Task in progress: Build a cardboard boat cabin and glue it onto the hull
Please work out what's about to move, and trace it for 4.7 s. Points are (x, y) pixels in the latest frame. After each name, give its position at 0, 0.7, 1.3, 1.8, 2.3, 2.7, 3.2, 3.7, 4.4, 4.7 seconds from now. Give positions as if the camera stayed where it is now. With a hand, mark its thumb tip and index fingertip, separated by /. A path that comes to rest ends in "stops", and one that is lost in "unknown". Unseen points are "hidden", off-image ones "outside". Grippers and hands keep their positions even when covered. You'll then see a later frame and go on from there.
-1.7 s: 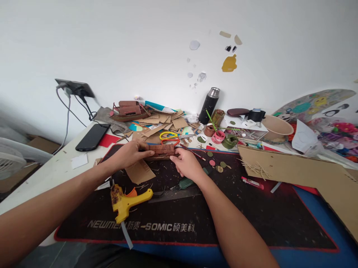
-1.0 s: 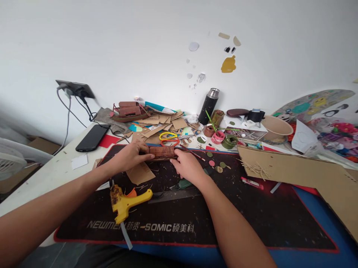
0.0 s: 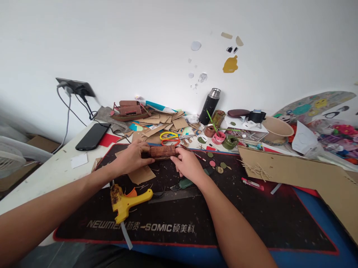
brown cardboard boat with cabin: (163, 152) (163, 153) (163, 153) (157, 134) (168, 143) (172, 143) (170, 142) (175, 143) (175, 143) (170, 141)
left hand: (155, 160)/(155, 157) (156, 161)/(155, 159) (155, 160)/(157, 158) (154, 144)/(154, 143) (163, 154)/(163, 152) (160, 148)/(159, 148) (164, 147)/(162, 140) (167, 151)/(173, 144) (167, 148)/(169, 148) (157, 142)/(151, 138)
right hand: (172, 158)/(171, 158) (171, 159)/(172, 159) (171, 159)/(172, 159) (176, 145)/(175, 146) (173, 147)/(173, 150) (176, 146)/(179, 154) (174, 148)/(178, 154) (172, 148)/(175, 151) (171, 149)/(174, 153) (174, 146)/(178, 151)

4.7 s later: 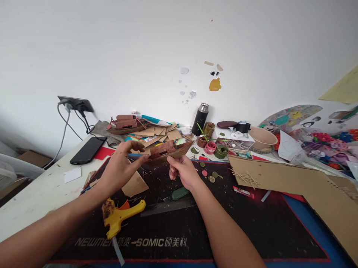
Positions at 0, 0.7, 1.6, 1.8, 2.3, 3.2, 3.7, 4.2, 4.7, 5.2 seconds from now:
brown cardboard boat with cabin: (163, 153) (163, 154) (153, 170) (154, 170) (153, 171) (153, 172) (154, 166) (161, 154) (157, 151) (157, 149)
left hand: (150, 154)/(145, 150) (153, 159)/(148, 156) (151, 161)/(161, 160) (151, 161)/(161, 159) (150, 162)/(161, 160) (152, 162)/(159, 160) (153, 151)/(161, 162) (154, 168)/(159, 153) (145, 156)/(147, 145) (143, 149)/(145, 144)
right hand: (166, 157)/(171, 162) (167, 158)/(171, 163) (164, 171)/(162, 170) (164, 171)/(163, 171) (164, 172)/(161, 172) (162, 172)/(160, 172) (163, 166)/(164, 168) (167, 158)/(172, 171) (172, 152)/(175, 162) (179, 148)/(175, 154)

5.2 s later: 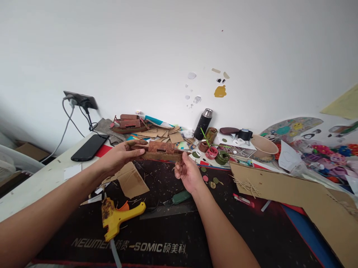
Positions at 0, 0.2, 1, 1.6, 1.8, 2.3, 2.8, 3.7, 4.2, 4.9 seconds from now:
brown cardboard boat with cabin: (161, 151) (161, 152) (159, 156) (163, 158) (162, 157) (162, 159) (164, 161) (164, 165) (166, 166) (164, 165)
left hand: (148, 150)/(149, 145) (149, 152)/(150, 146) (158, 167)/(157, 142) (157, 165)/(161, 148) (156, 166)/(160, 149) (156, 167)/(160, 152) (155, 171)/(160, 156) (159, 172)/(167, 158) (161, 175)/(172, 156) (151, 151)/(147, 154)
right hand: (183, 152)/(178, 157) (181, 151)/(181, 159) (178, 153)/(178, 161) (178, 153)/(179, 163) (177, 153)/(178, 163) (178, 152)/(175, 154) (190, 147)/(182, 152) (187, 148)/(183, 152) (187, 148)/(183, 153) (185, 149)/(180, 154)

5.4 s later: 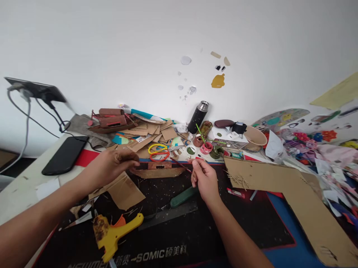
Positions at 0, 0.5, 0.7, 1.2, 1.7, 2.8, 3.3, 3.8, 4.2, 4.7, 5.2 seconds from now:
small green disc: (199, 167) (199, 167) (199, 167) (199, 167) (200, 165) (165, 175) (152, 170) (151, 173) (155, 172) stops
small pink disc: (201, 177) (201, 177) (201, 177) (201, 177) (201, 177) hidden (201, 176) (205, 172) (169, 173) (162, 174) (161, 173)
left hand: (138, 161)/(137, 165) (136, 151)/(133, 155) (136, 150)/(134, 149) (142, 154)/(142, 142) (149, 163)/(152, 153) (167, 172)/(163, 174) (151, 167)/(152, 168) (153, 174)/(153, 170) (152, 173)/(155, 171) (151, 173)/(157, 168) (153, 175)/(158, 169)
right hand: (193, 160)/(188, 164) (209, 174)/(206, 175) (208, 178)/(205, 177) (201, 170)/(201, 166) (198, 168)/(198, 166) (195, 174)/(193, 171) (202, 178)/(202, 176) (200, 173)/(199, 172) (169, 177)/(168, 173) (164, 178)/(163, 173) (162, 177)/(161, 171)

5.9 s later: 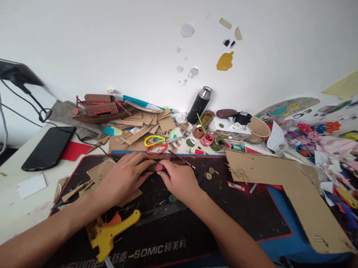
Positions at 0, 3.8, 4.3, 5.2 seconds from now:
small green disc: (211, 170) (170, 173) (217, 170) (180, 168)
right hand: (159, 171)/(159, 165) (168, 178)/(170, 168) (217, 172)/(215, 168) (181, 172)/(180, 164)

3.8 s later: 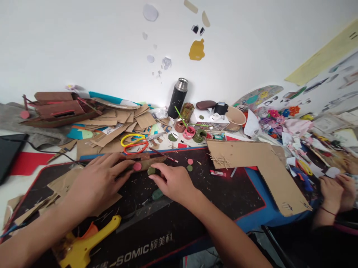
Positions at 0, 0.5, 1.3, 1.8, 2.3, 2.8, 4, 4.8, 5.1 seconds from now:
small green disc: (151, 171) (199, 161) (161, 164) (148, 166) (145, 166) stops
left hand: (129, 171)/(136, 165) (123, 174)/(134, 168) (131, 171)/(136, 166) (132, 170)/(136, 165) (131, 171)/(136, 166) (131, 171)/(135, 167) (129, 172)/(134, 158) (132, 172)/(135, 163) (133, 170)/(134, 164)
right hand: (150, 176)/(151, 166) (199, 163)/(198, 159) (162, 168)/(161, 160) (149, 171)/(148, 162) (146, 170)/(146, 161) stops

